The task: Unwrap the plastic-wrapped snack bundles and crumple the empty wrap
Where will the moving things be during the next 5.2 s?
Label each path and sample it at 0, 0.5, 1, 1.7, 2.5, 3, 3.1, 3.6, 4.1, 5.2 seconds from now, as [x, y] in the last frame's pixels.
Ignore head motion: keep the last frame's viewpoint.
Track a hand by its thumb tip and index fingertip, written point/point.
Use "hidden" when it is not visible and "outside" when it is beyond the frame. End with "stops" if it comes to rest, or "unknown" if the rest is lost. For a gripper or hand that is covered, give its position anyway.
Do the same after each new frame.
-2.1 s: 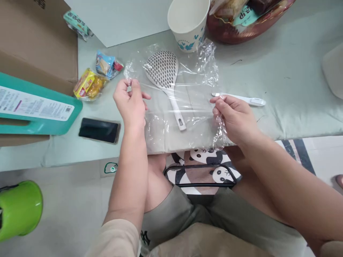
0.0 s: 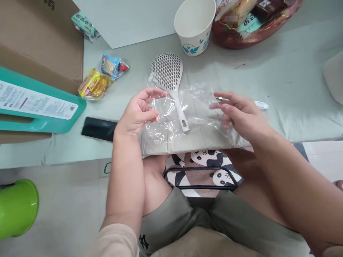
clear plastic wrap: [186, 114] [185, 114] [191, 112] [191, 116] [186, 113] [196, 99] [194, 99] [197, 100] [197, 103] [185, 113]
left hand: [161, 116]/[161, 95] [152, 109]/[147, 83] [154, 105]/[143, 81] [155, 98]/[149, 99] [141, 79]/[137, 89] [161, 91]/[161, 96] [164, 98]/[161, 98] [164, 101]/[160, 97] [149, 85]/[147, 97] [160, 98]/[152, 86]
right hand: [218, 106]/[213, 96] [219, 107]/[220, 92] [226, 104]/[225, 96] [227, 105]/[229, 105] [217, 106]/[221, 102] [224, 100]/[231, 100] [223, 101]/[228, 100] [228, 98]/[230, 95] [236, 97]/[240, 96] [217, 110]/[207, 118]

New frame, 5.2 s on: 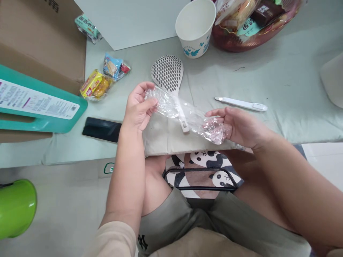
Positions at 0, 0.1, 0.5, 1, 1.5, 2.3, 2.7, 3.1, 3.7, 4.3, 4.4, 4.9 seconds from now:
clear plastic wrap: [185, 114] [185, 120] [183, 122] [203, 119] [221, 104] [198, 128] [202, 135] [200, 119] [219, 116] [205, 120] stops
left hand: [161, 99]/[152, 87] [162, 101]/[155, 86] [163, 98]/[157, 78] [194, 112]/[192, 109] [196, 123]/[196, 108] [193, 141]/[195, 138] [182, 140]/[203, 123] [185, 103]/[199, 95] [202, 138]/[209, 107] [203, 130]/[211, 112] [205, 134]/[213, 120] [208, 130]/[213, 116]
right hand: [216, 111]/[206, 118] [209, 127]/[203, 131] [195, 152]/[190, 157] [221, 128]/[203, 128] [242, 91]/[222, 83] [210, 109]/[206, 99] [205, 131]/[201, 133] [207, 152]/[212, 153] [219, 136]/[197, 117] [206, 142]/[211, 150] [207, 142]/[213, 150] [208, 140]/[206, 141]

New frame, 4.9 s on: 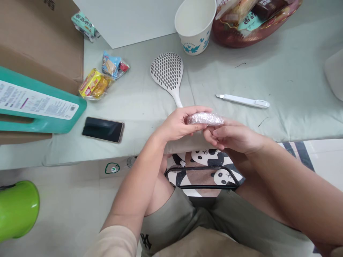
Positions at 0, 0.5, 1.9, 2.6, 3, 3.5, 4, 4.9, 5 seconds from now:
clear plastic wrap: [205, 119] [199, 110] [175, 67] [193, 28] [194, 31] stops
white utility knife: [243, 100] [243, 100] [243, 100] [243, 100] [243, 100] [239, 99] [186, 96] [118, 78] [127, 77]
yellow snack packet bundle: [95, 84] [95, 84] [95, 84] [95, 84] [95, 84] [95, 84] [95, 84] [104, 90] [108, 92]
clear plastic wrap: [96, 86] [96, 86] [96, 86] [96, 86] [96, 86] [96, 86] [96, 86] [103, 92] [107, 94]
left hand: [210, 128]/[214, 113] [206, 107]/[198, 118] [179, 67]/[177, 68] [188, 54]/[189, 43] [188, 59]/[179, 41] [154, 88]/[160, 95] [105, 89]/[108, 90] [71, 109]/[75, 120] [63, 110]/[69, 121]
right hand: [211, 137]/[209, 138] [207, 113]/[206, 105] [215, 102]/[209, 99] [215, 100]/[210, 96] [225, 97]/[218, 90] [239, 104]/[234, 99] [169, 109]/[175, 107] [106, 91]/[114, 87] [109, 92]/[124, 90]

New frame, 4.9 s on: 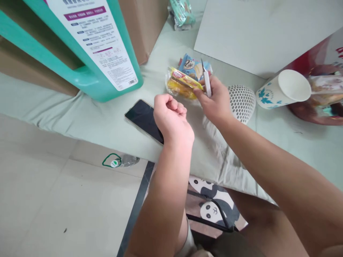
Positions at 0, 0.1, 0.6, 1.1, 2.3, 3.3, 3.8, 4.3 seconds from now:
white utility knife: [207, 82] [227, 90] [264, 127] [295, 158] [331, 170] [303, 164] [287, 160] [289, 161]
yellow snack packet bundle: [185, 84] [198, 91] [297, 139] [280, 132] [282, 134] [280, 131] [277, 127] [272, 126]
clear plastic wrap: [184, 86] [197, 92] [303, 141] [283, 134] [288, 135] [285, 131] [283, 127] [277, 124]
left hand: [163, 89]/[166, 104] [163, 87]/[168, 104] [284, 118]/[277, 120] [306, 140]/[273, 110] [303, 125]/[282, 125] [284, 150]/[282, 126] [291, 141]/[276, 115] [297, 127]/[263, 109]
right hand: [192, 88]/[198, 88] [209, 95]/[214, 99] [281, 152]/[277, 156] [291, 147]/[278, 145] [322, 165]/[293, 155] [290, 157]/[278, 161] [275, 158]/[265, 163] [277, 161]/[263, 166]

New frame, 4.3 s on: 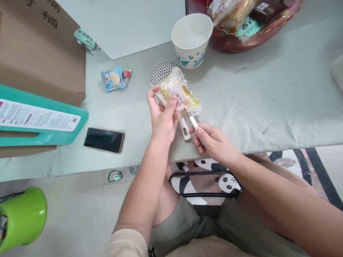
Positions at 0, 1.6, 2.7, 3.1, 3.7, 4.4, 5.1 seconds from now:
white utility knife: [195, 124] [264, 119] stops
yellow snack packet bundle: [177, 96] hidden [196, 125] [198, 133] [200, 144] [208, 111] [223, 105]
clear plastic wrap: [178, 93] [192, 98] [192, 134] [195, 136] [195, 145] [209, 106] [225, 100]
right hand: [192, 127]/[189, 136] [198, 125]/[199, 129] [214, 116]/[213, 118] [235, 96]/[232, 106] [223, 108]/[222, 115] [215, 111]/[215, 104] [219, 107]/[231, 99]

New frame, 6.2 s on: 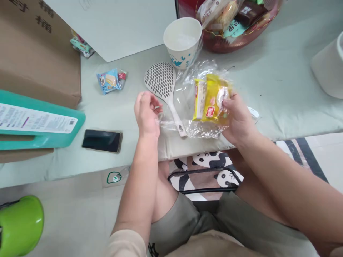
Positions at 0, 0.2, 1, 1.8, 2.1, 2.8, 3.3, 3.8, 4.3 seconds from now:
yellow snack packet bundle: [212, 100] [202, 107] [205, 110] [215, 102] [248, 78] outside outside outside outside
clear plastic wrap: [193, 104] [188, 107] [165, 99] [133, 101] [143, 111] [155, 102] [159, 100] [183, 111] [198, 109]
left hand: [149, 90]/[152, 100] [176, 101]/[171, 100] [127, 86]/[147, 92] [88, 91]/[94, 94] [107, 85]/[115, 92] [118, 74]/[126, 79] [120, 69]/[130, 79] [154, 87]/[158, 98] [156, 78]/[157, 88]
right hand: [218, 101]/[222, 94] [213, 106]/[213, 98] [215, 97]/[193, 107] [231, 86]/[209, 88] [249, 76]/[244, 68] outside outside [214, 108]/[217, 87] [226, 89]/[222, 102]

